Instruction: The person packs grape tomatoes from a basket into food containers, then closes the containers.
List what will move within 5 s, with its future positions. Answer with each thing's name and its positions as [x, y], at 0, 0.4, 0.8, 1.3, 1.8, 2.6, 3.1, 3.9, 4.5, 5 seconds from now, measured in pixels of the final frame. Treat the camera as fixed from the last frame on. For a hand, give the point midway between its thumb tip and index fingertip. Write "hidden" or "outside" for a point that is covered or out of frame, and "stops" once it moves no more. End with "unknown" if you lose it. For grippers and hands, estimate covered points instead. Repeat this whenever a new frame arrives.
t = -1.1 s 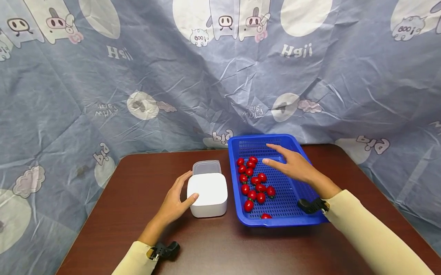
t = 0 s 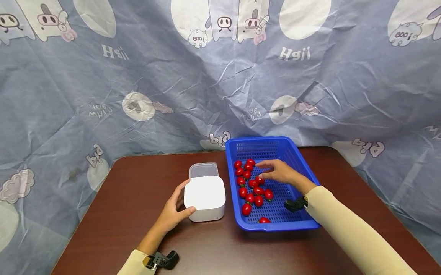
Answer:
red grape tomato: [260, 180] [260, 180] [260, 180] [260, 180] [261, 180] [260, 180] [258, 177] [256, 173] [253, 169] [248, 166]
right hand: [263, 171] [264, 174] [264, 175] [264, 178] [263, 180] [263, 180] [262, 177] [260, 173] [256, 169] [251, 167]

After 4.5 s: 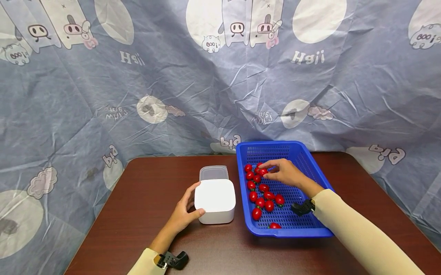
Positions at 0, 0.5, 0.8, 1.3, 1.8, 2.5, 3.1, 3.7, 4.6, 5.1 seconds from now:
red grape tomato: [263, 173] [258, 170] [254, 170] [249, 171] [240, 174] [229, 179] [221, 188] [220, 192] [219, 195] [220, 197]
right hand: [267, 173] [262, 171] [258, 171] [253, 171] [244, 175] [232, 181] [225, 189] [222, 193] [222, 197] [223, 198]

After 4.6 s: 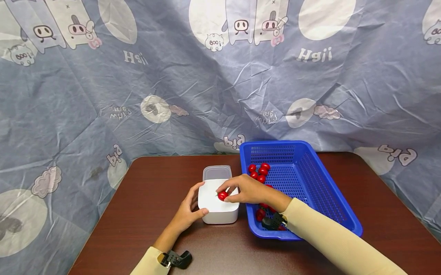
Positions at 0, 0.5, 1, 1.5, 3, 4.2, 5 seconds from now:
right hand: [225, 197] [226, 199] [226, 200] [226, 200] [257, 179] [273, 182] [273, 187]

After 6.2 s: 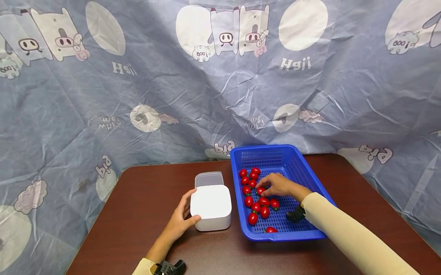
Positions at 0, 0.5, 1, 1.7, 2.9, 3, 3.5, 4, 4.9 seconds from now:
red grape tomato: [261, 191] [261, 188] [259, 184] [252, 180] [231, 183] [228, 185] [218, 194] [217, 200] hidden
right hand: [264, 192] [263, 189] [261, 186] [255, 180] [232, 185] [230, 186] [220, 196] [219, 202] [220, 205]

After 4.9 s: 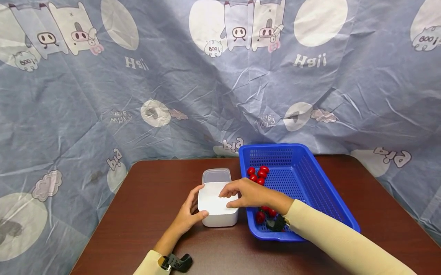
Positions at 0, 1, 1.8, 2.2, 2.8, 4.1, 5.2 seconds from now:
right hand: [228, 203] [244, 181] [259, 171] [262, 174] [264, 178] [266, 186] [268, 184]

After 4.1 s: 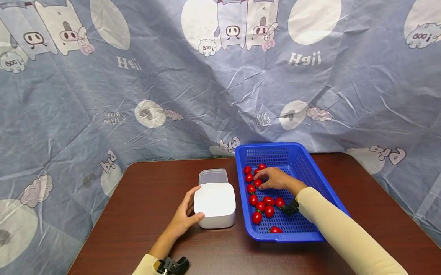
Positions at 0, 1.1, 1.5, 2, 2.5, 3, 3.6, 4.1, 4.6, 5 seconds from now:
red grape tomato: [258, 183] [259, 180] [259, 179] [258, 176] [257, 170] [248, 170] [234, 178] [226, 185] [224, 189] [224, 192]
right hand: [262, 185] [265, 183] [264, 182] [262, 178] [261, 172] [252, 172] [235, 180] [227, 188] [226, 191] [226, 195]

